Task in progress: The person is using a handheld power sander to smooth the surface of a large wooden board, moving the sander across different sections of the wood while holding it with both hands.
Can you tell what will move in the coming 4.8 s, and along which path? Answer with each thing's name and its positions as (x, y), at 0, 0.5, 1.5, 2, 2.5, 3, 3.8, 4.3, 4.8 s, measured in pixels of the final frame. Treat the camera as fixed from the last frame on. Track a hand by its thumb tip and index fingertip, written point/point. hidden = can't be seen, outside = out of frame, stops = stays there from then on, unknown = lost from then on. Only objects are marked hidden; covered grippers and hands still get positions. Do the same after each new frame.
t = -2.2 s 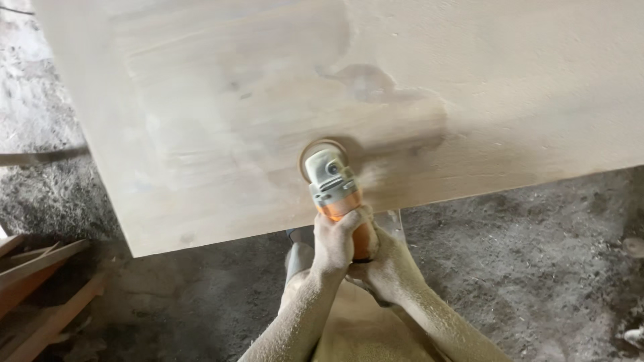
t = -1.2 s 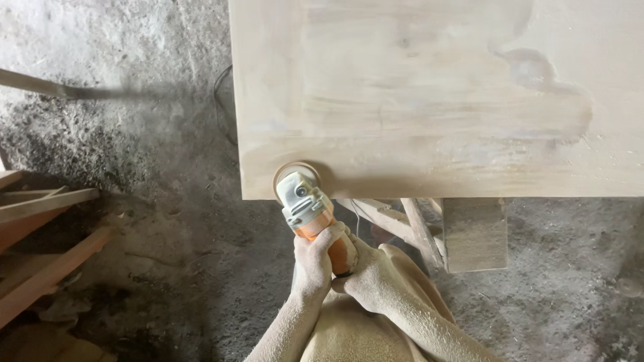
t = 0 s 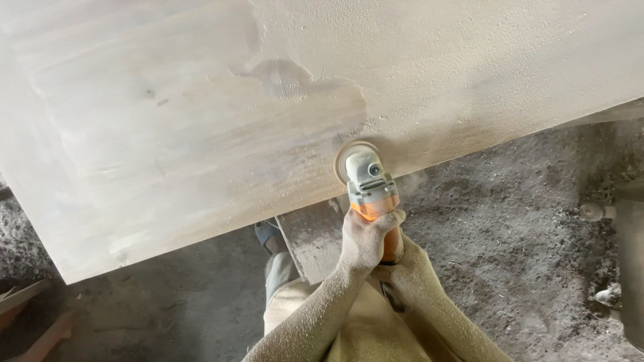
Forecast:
orange and grey power sander: (373, 199) (330, 213) (290, 229) (358, 195) (239, 217) (197, 225) hidden hidden hidden
left hand: (398, 216)/(389, 208) (354, 228)/(348, 219) (308, 241)/(310, 231) (375, 211)/(371, 202) (272, 225)/(268, 222) (224, 241)/(220, 225) (308, 202)/(303, 189) unknown
right hand: (370, 272)/(376, 245) (335, 286)/(348, 250) (306, 296)/(315, 259) (351, 265)/(359, 246) (274, 268)/(283, 253) (246, 276)/(255, 253) (447, 300)/(465, 308) (490, 296)/(499, 307) (524, 292)/(529, 306)

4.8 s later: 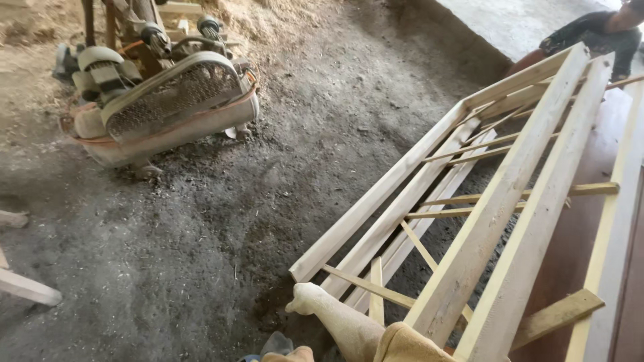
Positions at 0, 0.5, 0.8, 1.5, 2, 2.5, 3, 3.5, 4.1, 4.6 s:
right hand: (287, 310)/(298, 299) (305, 279)/(310, 279) (250, 307)/(255, 292) outside outside outside outside outside outside outside

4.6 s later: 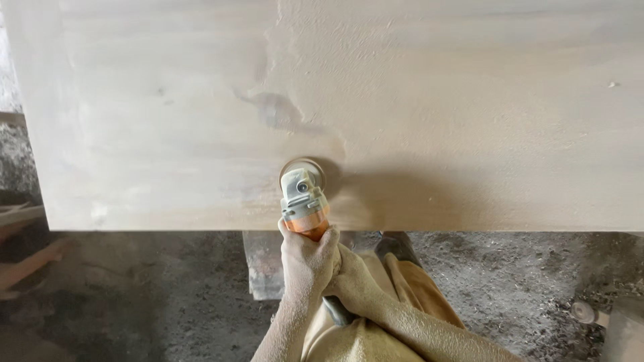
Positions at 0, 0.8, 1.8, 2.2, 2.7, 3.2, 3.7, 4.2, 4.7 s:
orange and grey power sander: (307, 219) (270, 211) (340, 210) (321, 215) (261, 218) (311, 200) (373, 195) (357, 196) (280, 228)
left hand: (331, 229)/(299, 218) (292, 219)/(269, 213) (365, 221)/(333, 204) (342, 224)/(311, 212) (282, 227)/(252, 218) (330, 217)/(300, 201) (397, 215)/(359, 190) (380, 209)/(344, 190) (302, 235)/(275, 226)
right hand: (312, 291)/(315, 258) (278, 274)/(288, 252) (345, 265)/(350, 250) (327, 267)/(331, 252) (262, 285)/(272, 259) (303, 266)/(311, 246) (359, 254)/(365, 243) (344, 255)/(349, 240) (295, 284)/(298, 270)

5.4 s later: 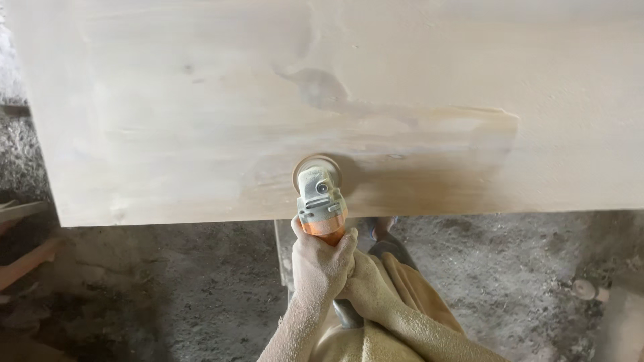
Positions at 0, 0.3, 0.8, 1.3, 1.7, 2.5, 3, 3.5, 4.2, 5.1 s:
orange and grey power sander: (323, 219) (351, 217) (400, 204) (385, 212) (344, 216) (310, 230) (388, 222) (389, 214) (335, 223) (290, 231)
left hand: (352, 231)/(310, 215) (382, 230)/(338, 210) (440, 221)/(395, 198) (418, 224)/(373, 207) (370, 227)/(332, 213) (334, 241)/(299, 226) (423, 244)/(380, 215) (420, 233)/(374, 209) (356, 236)/(315, 219) (308, 239)/(274, 227)
right hand: (324, 287)/(328, 260) (350, 277)/(351, 257) (390, 260)/(389, 248) (373, 278)/(373, 257) (345, 276)/(345, 258) (309, 294)/(310, 270) (371, 275)/(373, 261) (376, 274)/(379, 260) (336, 289)/(339, 264) (298, 291)/(300, 269)

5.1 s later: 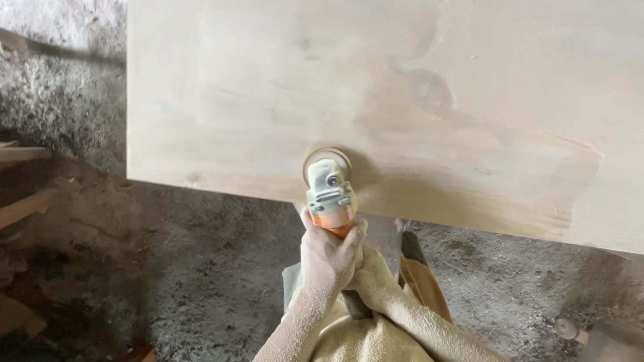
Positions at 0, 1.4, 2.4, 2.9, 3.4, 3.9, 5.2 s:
orange and grey power sander: (333, 213) (410, 211) (267, 242) (334, 226) (407, 221) (417, 226) (340, 228)
left hand: (358, 223)/(320, 206) (446, 223)/(394, 199) (298, 243)/(264, 233) (353, 239)/(322, 225) (439, 239)/(391, 212) (453, 247)/(415, 221) (366, 243)/(332, 221)
right hand: (332, 275)/(333, 253) (399, 273)/(402, 269) (288, 306)/(294, 280) (339, 281)/(337, 273) (391, 280)/(390, 261) (394, 291)/(397, 274) (329, 296)/(331, 272)

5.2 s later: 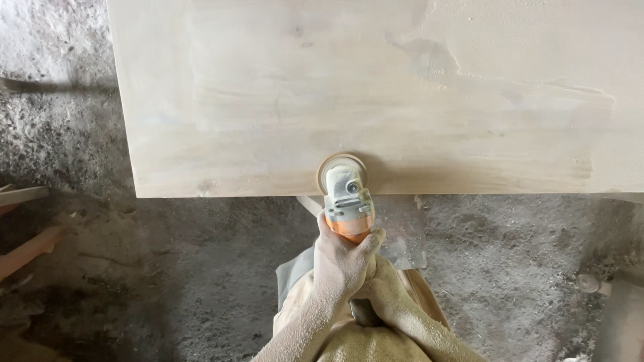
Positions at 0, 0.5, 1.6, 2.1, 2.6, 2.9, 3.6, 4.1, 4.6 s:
orange and grey power sander: (350, 220) (377, 224) (396, 218) (361, 214) (321, 217) (322, 216) (394, 208) (417, 203) (364, 206)
left hand: (378, 232)/(341, 214) (409, 236)/(365, 210) (434, 229)/(391, 211) (392, 226)/(353, 210) (349, 222)/(315, 211) (349, 220)/(318, 210) (428, 220)/(385, 202) (456, 209)/(409, 197) (394, 208)/(358, 206)
right hand: (348, 291)/(347, 266) (362, 288)/(362, 271) (380, 280)/(385, 265) (354, 282)/(354, 259) (321, 285)/(324, 259) (324, 282)/(324, 256) (382, 276)/(379, 258) (420, 272)/(414, 253) (383, 274)/(377, 248)

